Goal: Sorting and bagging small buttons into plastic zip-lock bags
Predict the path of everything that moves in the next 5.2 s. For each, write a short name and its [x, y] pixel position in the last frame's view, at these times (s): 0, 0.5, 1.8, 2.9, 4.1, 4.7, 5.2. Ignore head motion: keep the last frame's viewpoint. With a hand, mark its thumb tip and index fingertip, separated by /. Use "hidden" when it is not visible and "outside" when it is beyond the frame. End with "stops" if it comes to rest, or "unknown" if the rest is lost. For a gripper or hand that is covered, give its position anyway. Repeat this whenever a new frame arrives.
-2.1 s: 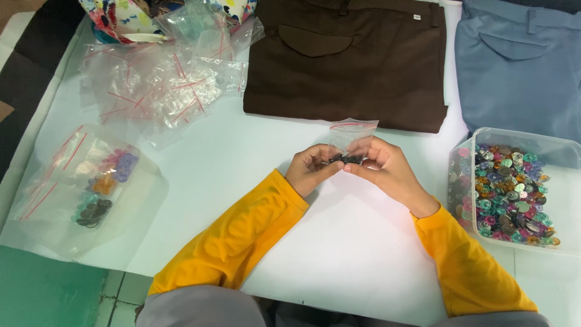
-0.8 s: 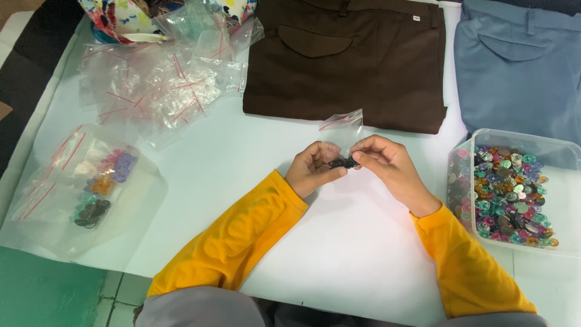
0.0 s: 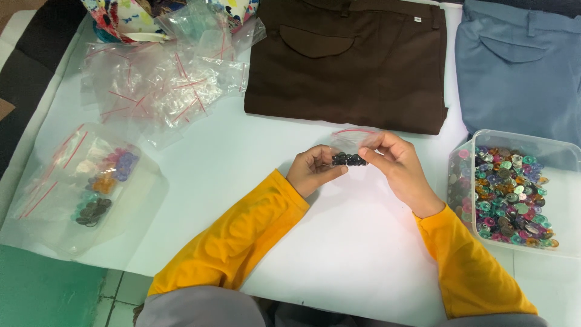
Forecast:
small zip-lock bag of black buttons: [350, 149] [350, 137] [339, 141] [336, 174] [335, 181] stops
left hand: [346, 168]/[336, 161] [341, 164]/[336, 159] [333, 153]/[332, 156] [328, 169]/[323, 155] [333, 163]/[326, 167] [333, 164]/[332, 159] [333, 163]/[330, 161]
right hand: [360, 149]/[362, 148] [357, 164]/[353, 143] [354, 161]/[353, 148] [353, 156]/[350, 154] [341, 165]/[344, 165] stops

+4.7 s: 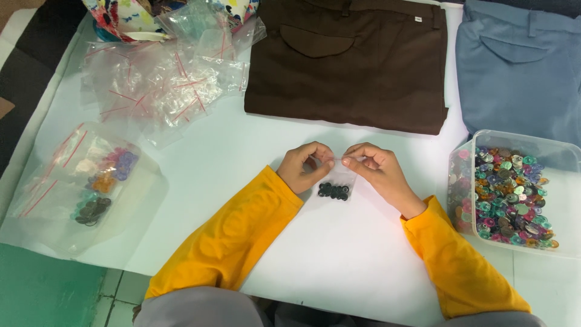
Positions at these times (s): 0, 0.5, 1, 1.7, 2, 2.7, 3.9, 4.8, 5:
small zip-lock bag of black buttons: [335, 180] [334, 182] [335, 174] [332, 175] [335, 181] [316, 181] [75, 177] [92, 173] [91, 174]
left hand: [333, 164]/[331, 159] [333, 162]/[329, 161] [326, 151]/[323, 153] [329, 160]/[326, 158] [336, 166]/[333, 165] [313, 173]/[310, 167] [67, 192]/[66, 185] [78, 178]/[79, 175] [74, 179]/[75, 176]
right hand: [343, 162]/[343, 162] [341, 163]/[342, 161] [355, 152]/[352, 154] [347, 161]/[345, 160] [340, 168]/[339, 165] [324, 173]/[319, 166] [76, 164]/[69, 161] [81, 151]/[69, 152] [82, 153]/[73, 154]

